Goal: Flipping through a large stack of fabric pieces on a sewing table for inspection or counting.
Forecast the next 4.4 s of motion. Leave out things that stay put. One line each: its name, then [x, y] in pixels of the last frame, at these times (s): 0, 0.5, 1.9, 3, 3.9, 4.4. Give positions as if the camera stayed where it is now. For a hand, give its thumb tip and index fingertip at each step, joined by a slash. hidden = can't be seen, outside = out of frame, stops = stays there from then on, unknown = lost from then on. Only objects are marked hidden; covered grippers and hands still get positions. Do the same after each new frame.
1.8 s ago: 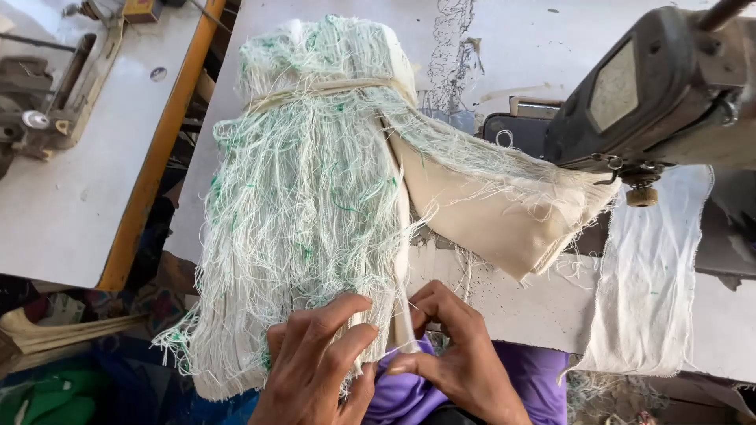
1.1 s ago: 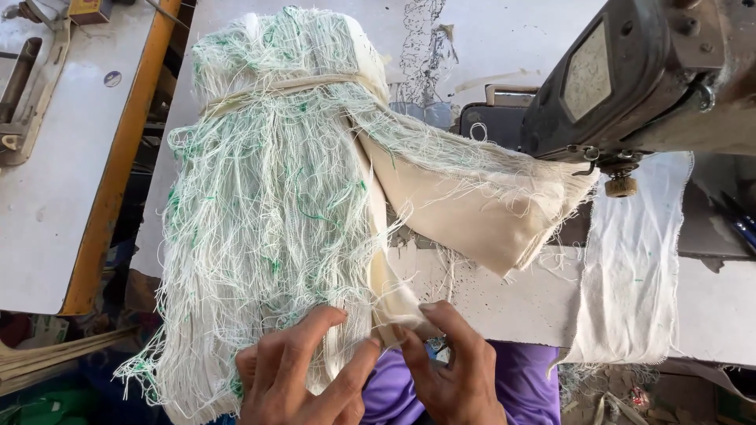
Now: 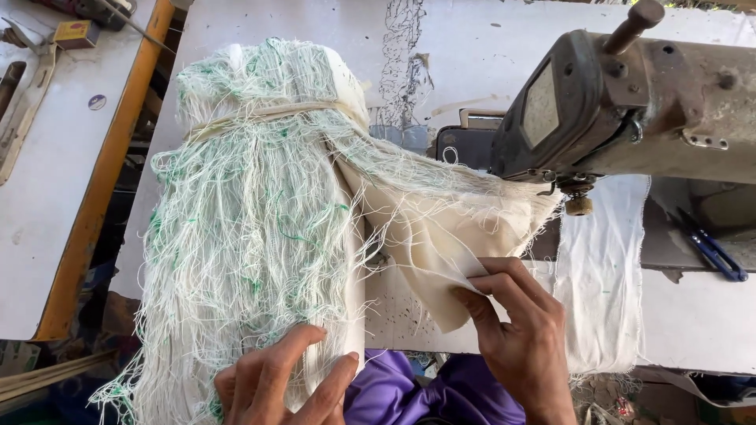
tied bundle of frayed cream fabric pieces: [295, 230] [305, 228] [297, 250] [295, 233] [299, 229] [297, 227]
left hand: [308, 383]/[354, 364] [321, 405]/[320, 344] [319, 410]/[328, 370] [314, 402]/[305, 349] [321, 398]/[311, 344] [317, 399]/[319, 349]
right hand: [457, 290]/[465, 288] [338, 381]/[369, 338] [375, 347]/[397, 359] [356, 319]/[360, 317] [402, 318]/[400, 298] [412, 339]/[423, 306]

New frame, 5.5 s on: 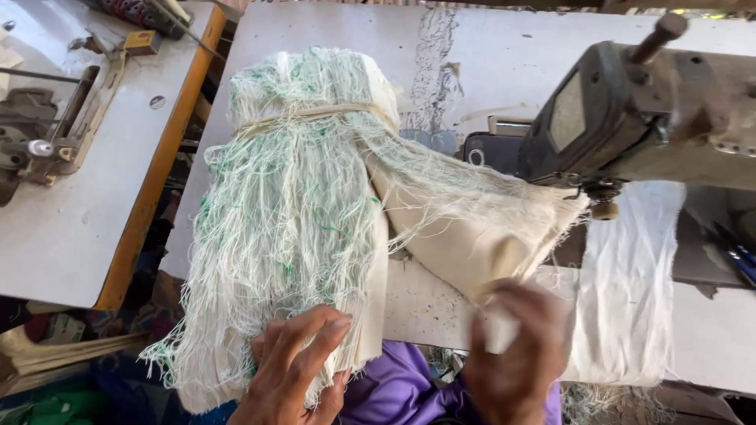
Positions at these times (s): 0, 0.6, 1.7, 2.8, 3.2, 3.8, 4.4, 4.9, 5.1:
tied bundle of frayed cream fabric pieces: [331, 218] [330, 220] [335, 223] [335, 224] [331, 224] [325, 228] [325, 227] [327, 225] [324, 233]
left hand: [344, 374]/[340, 324] [343, 373]/[335, 323] [343, 379]/[334, 323] [349, 378]/[331, 317] [351, 383]/[335, 320] [361, 366]/[331, 315] [345, 380]/[323, 312] [340, 380]/[328, 314] [345, 385]/[317, 325]
right hand: [476, 303]/[480, 304] [428, 313]/[398, 306] [351, 385]/[373, 323] [375, 370]/[371, 351] [371, 357]/[376, 357] [472, 310]/[472, 304] [435, 302]/[416, 285] [348, 361]/[387, 322] [387, 315]/[385, 302]

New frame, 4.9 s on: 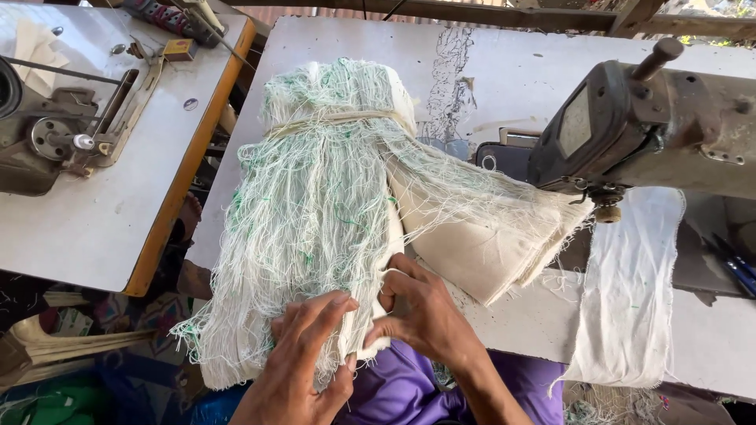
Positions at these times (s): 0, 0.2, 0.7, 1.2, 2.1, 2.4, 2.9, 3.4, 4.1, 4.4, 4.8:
left hand: [356, 360]/[348, 297] [360, 366]/[340, 304] [359, 358]/[358, 305] [341, 364]/[381, 340] [354, 360]/[348, 302] [351, 363]/[350, 303] [352, 362]/[356, 309] [357, 359]/[357, 304] [356, 361]/[358, 301] [361, 359]/[351, 296] [359, 357]/[342, 296]
right hand: [364, 342]/[400, 311] [400, 304]/[398, 292] [376, 335]/[396, 316] [434, 309]/[402, 290] [374, 321]/[383, 308] [378, 336]/[379, 302] [374, 367]/[383, 321] [385, 340]/[390, 333] [374, 339]/[376, 333] [423, 326]/[428, 331] [506, 255]/[504, 246]

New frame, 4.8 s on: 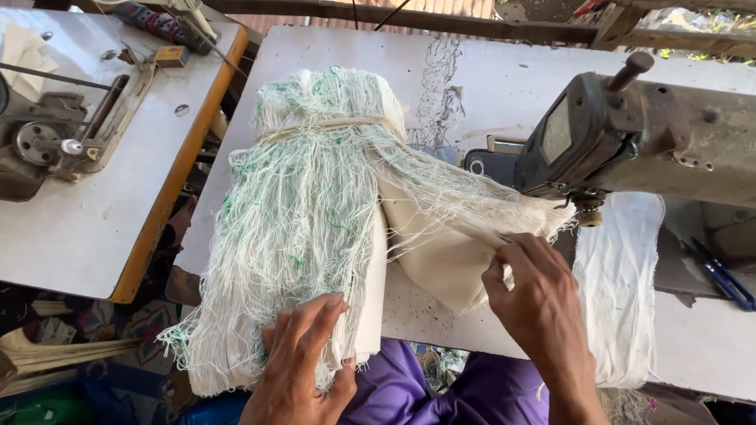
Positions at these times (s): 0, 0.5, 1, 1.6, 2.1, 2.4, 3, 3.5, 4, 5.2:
tied bundle of frayed cream fabric pieces: [338, 224] [341, 222] [339, 220] [330, 231] [318, 236] [325, 235] [343, 232] [360, 228] [351, 224] [319, 226]
left hand: [352, 362]/[335, 301] [350, 367]/[345, 303] [337, 363]/[348, 307] [327, 367]/[345, 314] [328, 377]/[340, 315] [335, 375]/[360, 335] [365, 383]/[352, 367] [460, 349]/[422, 288] [379, 324]/[377, 294] [362, 338]/[346, 290]
right hand: [497, 261]/[495, 252] [363, 365]/[390, 327] [356, 370]/[388, 318] [340, 378]/[376, 332] [369, 365]/[394, 336] [407, 350]/[388, 313] [479, 301]/[510, 286] [456, 316]/[471, 310] [379, 355]/[403, 310] [398, 338]/[404, 325]

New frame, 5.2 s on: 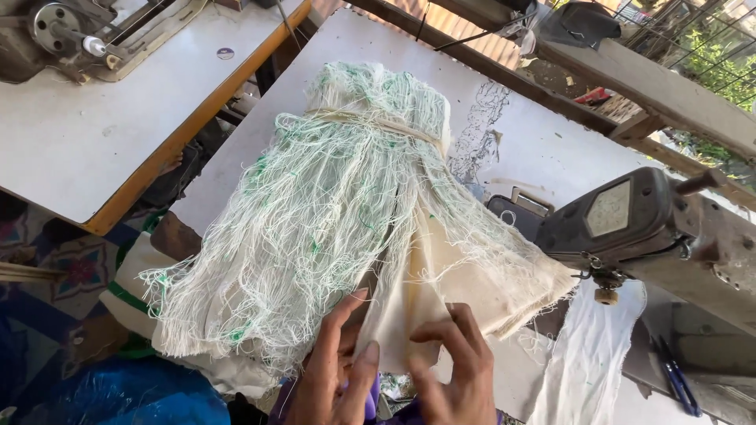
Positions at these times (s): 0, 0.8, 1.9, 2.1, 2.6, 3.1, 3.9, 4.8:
right hand: [412, 359]/[415, 347] [388, 392]/[409, 321] [389, 361]/[411, 340] [411, 330]/[407, 339] [525, 351]/[532, 358] [453, 336]/[452, 312] [413, 357]/[426, 344] [534, 338]/[570, 332]

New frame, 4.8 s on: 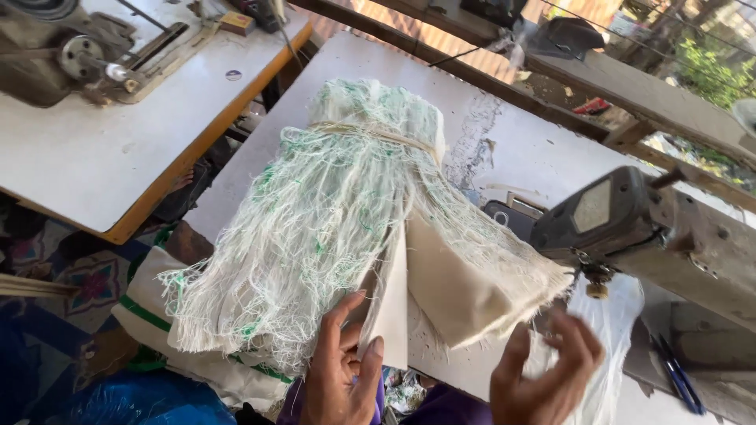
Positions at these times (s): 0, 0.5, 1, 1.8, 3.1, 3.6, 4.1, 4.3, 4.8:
left hand: [377, 344]/[361, 297] [374, 342]/[362, 298] [370, 338]/[360, 299] [357, 336]/[361, 297] [374, 339]/[362, 297] [371, 339]/[357, 297] [369, 337]/[362, 296] [372, 335]/[365, 295] [370, 341]/[361, 298]
right hand: [524, 326]/[558, 317] [440, 340]/[432, 315] [411, 331]/[414, 330] [390, 330]/[403, 327] [444, 331]/[421, 327] [423, 331]/[428, 300] [389, 365]/[410, 328] [385, 337]/[402, 331] [489, 309]/[488, 304]

